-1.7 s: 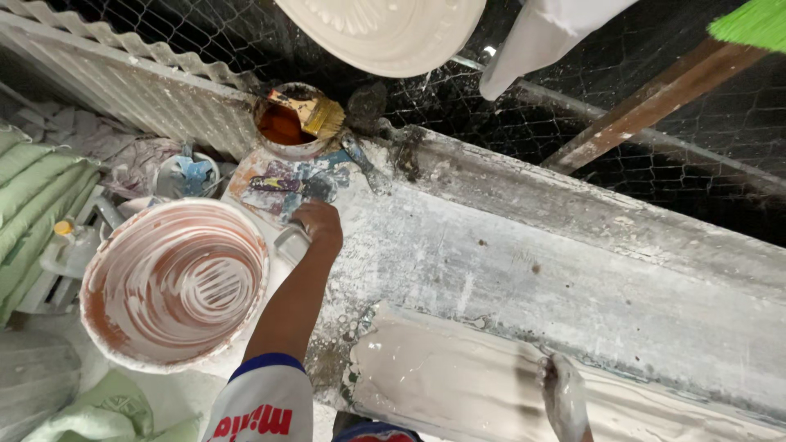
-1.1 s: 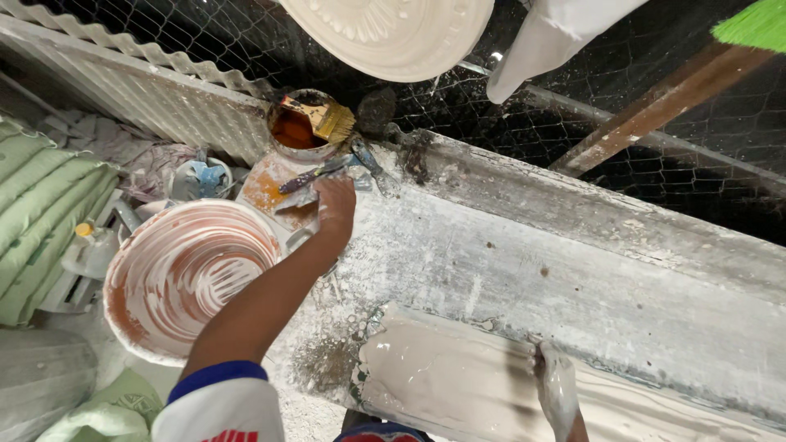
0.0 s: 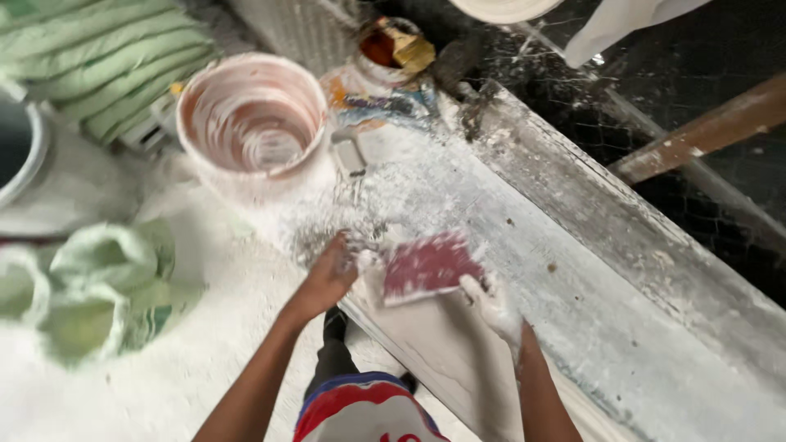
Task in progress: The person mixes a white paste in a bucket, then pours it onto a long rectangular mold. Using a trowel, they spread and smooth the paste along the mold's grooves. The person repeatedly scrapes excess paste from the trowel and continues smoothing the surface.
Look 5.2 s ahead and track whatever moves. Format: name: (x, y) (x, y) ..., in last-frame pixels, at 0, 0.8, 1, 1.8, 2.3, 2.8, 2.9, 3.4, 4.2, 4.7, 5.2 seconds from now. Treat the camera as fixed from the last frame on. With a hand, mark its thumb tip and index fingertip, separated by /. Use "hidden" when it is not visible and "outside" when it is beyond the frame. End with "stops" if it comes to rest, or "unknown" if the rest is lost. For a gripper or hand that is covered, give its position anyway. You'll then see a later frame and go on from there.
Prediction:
maroon plastic scraper: (430, 269) (252, 291) (277, 271) (332, 258) (337, 270) (268, 262) (271, 268) (350, 276) (356, 264) (384, 279) (407, 306)
left hand: (355, 264)/(349, 230) (255, 298)/(261, 292) (277, 292)/(281, 279) (339, 282)/(339, 261) (339, 295)/(343, 282) (256, 291)/(266, 271) (258, 305)/(268, 287) (368, 311)/(368, 284) (378, 290)/(371, 261) (401, 306)/(385, 283) (420, 333)/(404, 305)
right hand: (460, 278)/(461, 290) (341, 288)/(336, 261) (350, 290)/(346, 281) (354, 305)/(352, 294) (354, 309)/(351, 295) (328, 272)/(330, 260) (322, 269)/(321, 253) (389, 306)/(385, 295) (370, 290)/(366, 278) (386, 309)/(382, 296) (402, 326)/(398, 311)

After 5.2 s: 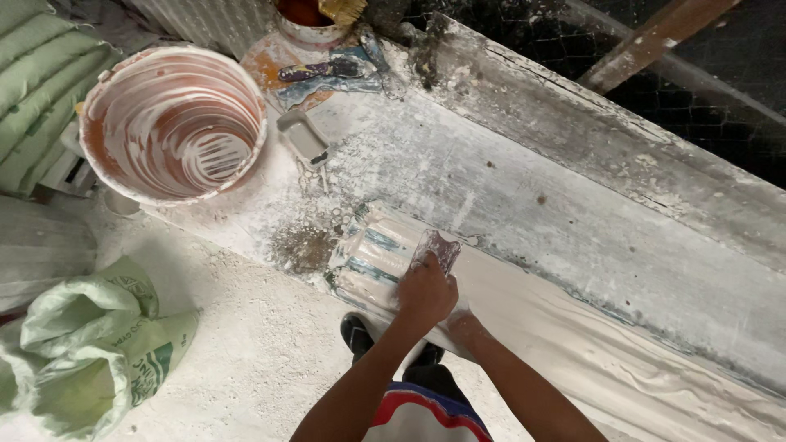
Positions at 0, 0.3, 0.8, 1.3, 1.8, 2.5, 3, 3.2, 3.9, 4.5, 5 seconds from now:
maroon plastic scraper: (434, 258) (464, 265) (569, 317) (703, 387) outside outside outside outside outside outside outside
left hand: (451, 281)/(426, 259) (478, 292)/(450, 267) (590, 338)/(550, 312) (727, 407)/(679, 376) outside outside outside outside outside outside outside
right hand: (425, 282)/(416, 270) (445, 290)/(435, 277) (530, 322)/(515, 309) (641, 365)/(626, 348) (758, 429)/(739, 406) outside outside outside outside outside outside

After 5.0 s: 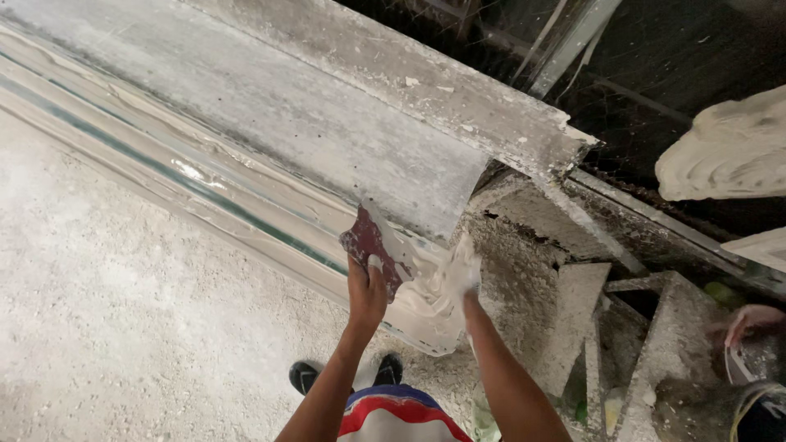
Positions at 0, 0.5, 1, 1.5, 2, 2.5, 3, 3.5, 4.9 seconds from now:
maroon plastic scraper: (372, 252) (408, 254) (391, 246) (331, 245) (302, 278) (271, 278) (110, 211) outside outside
left hand: (373, 256)/(368, 240) (415, 280)/(398, 256) (389, 260)/(386, 241) (328, 263)/(322, 241) (300, 292)/(292, 276) (267, 292)/(258, 280) (101, 223)/(93, 209) outside outside
right hand: (445, 250)/(447, 246) (420, 204)/(418, 209) (423, 255)/(426, 262) (488, 252)/(487, 245) (421, 300)/(421, 278) (388, 275)/(392, 260) (237, 189)/(247, 183) (214, 139)/(229, 140) outside

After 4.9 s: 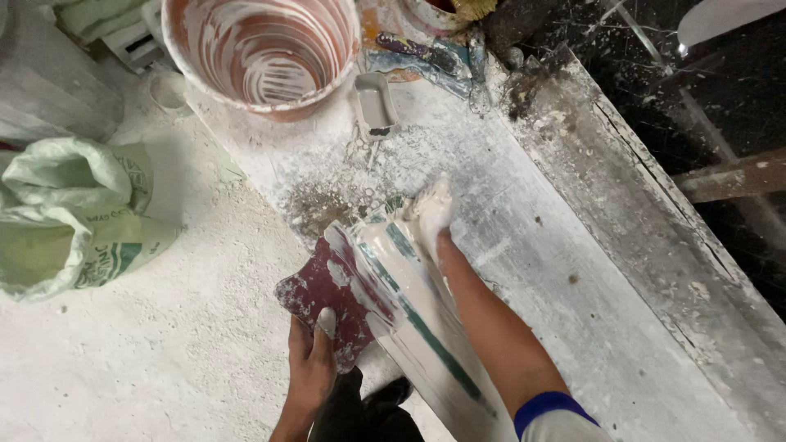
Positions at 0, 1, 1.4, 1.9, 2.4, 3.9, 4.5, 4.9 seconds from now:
maroon plastic scraper: (335, 296) (428, 239) (435, 238) (439, 247) (513, 351) outside outside outside
left hand: (326, 310)/(324, 288) (441, 261)/(428, 231) (453, 264)/(432, 234) (453, 276)/(431, 239) (531, 383)/(504, 340) outside outside outside
right hand: (447, 190)/(428, 187) (405, 262)/(409, 251) (399, 261)/(394, 245) (431, 262)/(419, 246) (506, 355)/(489, 333) outside outside outside

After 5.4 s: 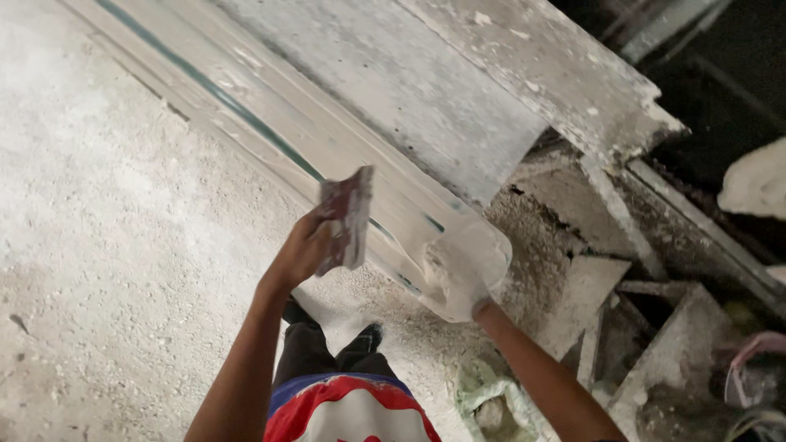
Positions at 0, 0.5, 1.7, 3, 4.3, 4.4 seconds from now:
maroon plastic scraper: (345, 221) (218, 204) outside outside outside outside
left hand: (329, 226)/(345, 216) (202, 209)/(211, 187) outside outside outside outside
right hand: (421, 294)/(425, 247) (334, 217)/(344, 166) outside outside outside outside

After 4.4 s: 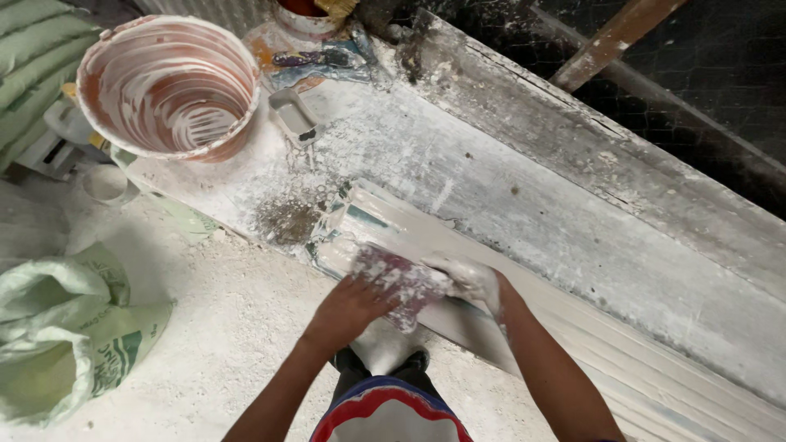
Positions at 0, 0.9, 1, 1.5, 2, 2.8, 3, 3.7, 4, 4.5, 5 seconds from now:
maroon plastic scraper: (399, 284) (387, 271) (418, 277) (501, 306) (518, 317) (510, 306) (512, 310) (536, 314) (533, 316) (525, 318) (495, 357)
long grooved rectangular mold: (547, 338) (554, 364) (562, 380) (578, 385) (581, 383) (586, 377) (587, 379) (602, 375) (611, 371) (602, 374) (602, 374)
left hand: (374, 304)/(399, 295) (381, 289)/(385, 274) (403, 296)/(409, 283) (492, 329)/(489, 317) (508, 342)/(508, 329) (495, 333)/(500, 322) (500, 332)/(503, 320) (525, 344)/(529, 327) (528, 344)/(529, 326) (522, 349)/(519, 325) (501, 386)/(494, 378)
right hand: (425, 257)/(414, 268) (553, 391)/(544, 398) (576, 423)/(568, 428) outside (595, 439)/outside (602, 440)/outside (601, 439)/outside outside outside (663, 402)/(666, 398) (664, 345)/(665, 355)

